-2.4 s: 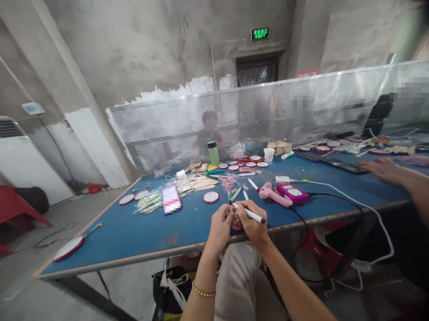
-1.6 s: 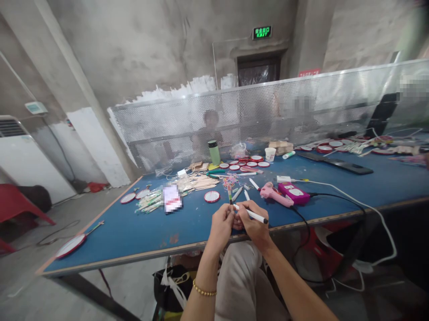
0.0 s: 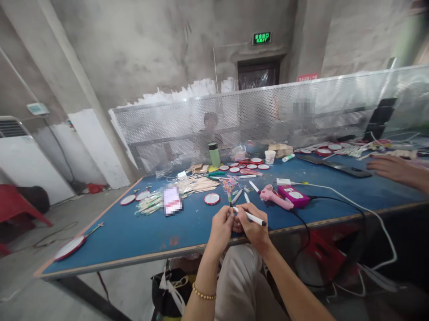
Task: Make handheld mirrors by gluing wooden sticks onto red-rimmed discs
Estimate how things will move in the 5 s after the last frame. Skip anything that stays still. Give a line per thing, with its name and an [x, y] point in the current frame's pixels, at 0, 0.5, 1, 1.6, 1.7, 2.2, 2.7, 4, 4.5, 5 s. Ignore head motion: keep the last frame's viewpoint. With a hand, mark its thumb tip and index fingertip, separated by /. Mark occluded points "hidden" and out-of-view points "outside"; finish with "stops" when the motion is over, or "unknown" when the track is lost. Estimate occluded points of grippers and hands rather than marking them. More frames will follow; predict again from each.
white marker with black end: [250, 216] [250, 216] [249, 216] [248, 217] [248, 217] [249, 216] [249, 217] [261, 216] [260, 218] [230, 198]
wooden stick with green painted end: [231, 202] [230, 202] [230, 202] [230, 202] [231, 202] [230, 202] [231, 202] [230, 203] [229, 202] [212, 198]
left hand: [238, 212]/[234, 216] [238, 212]/[236, 215] [238, 212]/[235, 216] [237, 211]/[234, 218] [238, 211]/[234, 218] [237, 212]/[233, 219] [237, 212]/[233, 219] [236, 210]/[233, 214] [235, 210]/[234, 213] [219, 204]/[220, 207]
right hand: [241, 207]/[236, 212] [241, 207]/[237, 213] [240, 208]/[236, 213] [239, 208]/[235, 213] [239, 208]/[235, 214] [240, 208]/[235, 212] [239, 208]/[235, 213] [248, 207]/[245, 212] [248, 213]/[243, 214] [230, 196]/[226, 196]

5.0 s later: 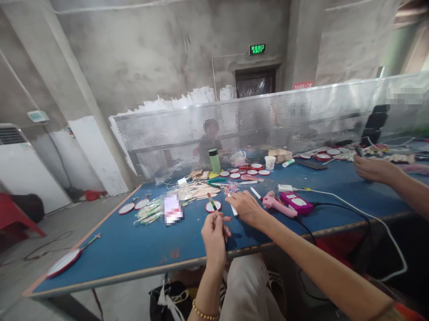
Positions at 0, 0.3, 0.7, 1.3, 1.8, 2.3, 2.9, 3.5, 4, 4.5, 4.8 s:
white marker with black end: [233, 206] [223, 203] [223, 199] stops
wooden stick with green painted end: [214, 206] [218, 206] [218, 205] [231, 209] [237, 214] [241, 222] stops
pink glue gun: [278, 205] [278, 205] [278, 205] [278, 205] [278, 205] [278, 205] [278, 205] [278, 205] [274, 201] [272, 196] [287, 187]
left hand: [222, 213]/[223, 216] [226, 211]/[227, 218] [224, 212]/[225, 218] [235, 218]/[235, 221] [230, 226]/[234, 228] [234, 232]/[241, 230] [239, 204]/[237, 203] [231, 192]/[231, 193] [247, 244]/[246, 230] [230, 199]/[230, 203] [232, 193]/[231, 194]
right hand: [232, 203]/[228, 204] [222, 198]/[222, 200] [228, 196]/[224, 197] [236, 222]/[239, 227] [242, 226]/[246, 232] [244, 229]/[251, 234] [282, 239]/[298, 259] [289, 217]/[292, 227] [277, 207]/[280, 207] [277, 199]/[278, 203] [292, 196]/[292, 190]

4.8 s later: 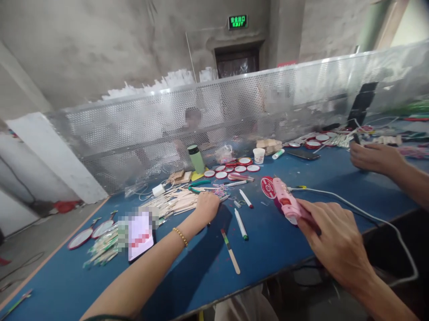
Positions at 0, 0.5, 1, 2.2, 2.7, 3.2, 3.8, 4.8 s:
pink glue gun: [287, 201] [297, 192] [315, 195] [329, 184] [315, 186] [306, 193] [305, 197] [302, 201]
red-rimmed disc with red patterned back: [268, 187] [277, 226] [278, 225] [263, 189] stops
grey marker: [225, 199] [225, 199] [225, 199] [225, 199] [225, 199] [225, 199] [225, 199] [243, 216]
white marker with green end: [241, 224] [241, 224] [241, 224] [241, 224] [241, 224] [241, 224] [241, 224] [249, 217]
white marker with red end: [246, 198] [246, 198] [246, 198] [247, 200] [240, 197] [244, 201] hidden [253, 218]
left hand: [217, 203]/[216, 203] [224, 221]/[223, 216] [269, 239]/[264, 232] [252, 189]/[253, 192] [266, 201]/[267, 204] [235, 197]/[238, 200] [246, 207]/[247, 210] [235, 201]/[242, 203]
right hand: [295, 216]/[293, 204] [300, 204]/[296, 200] [318, 207]/[312, 199] [328, 200]/[323, 198] [316, 205]/[313, 197] [308, 209]/[303, 205] [305, 212]/[301, 211] [305, 219]/[300, 213]

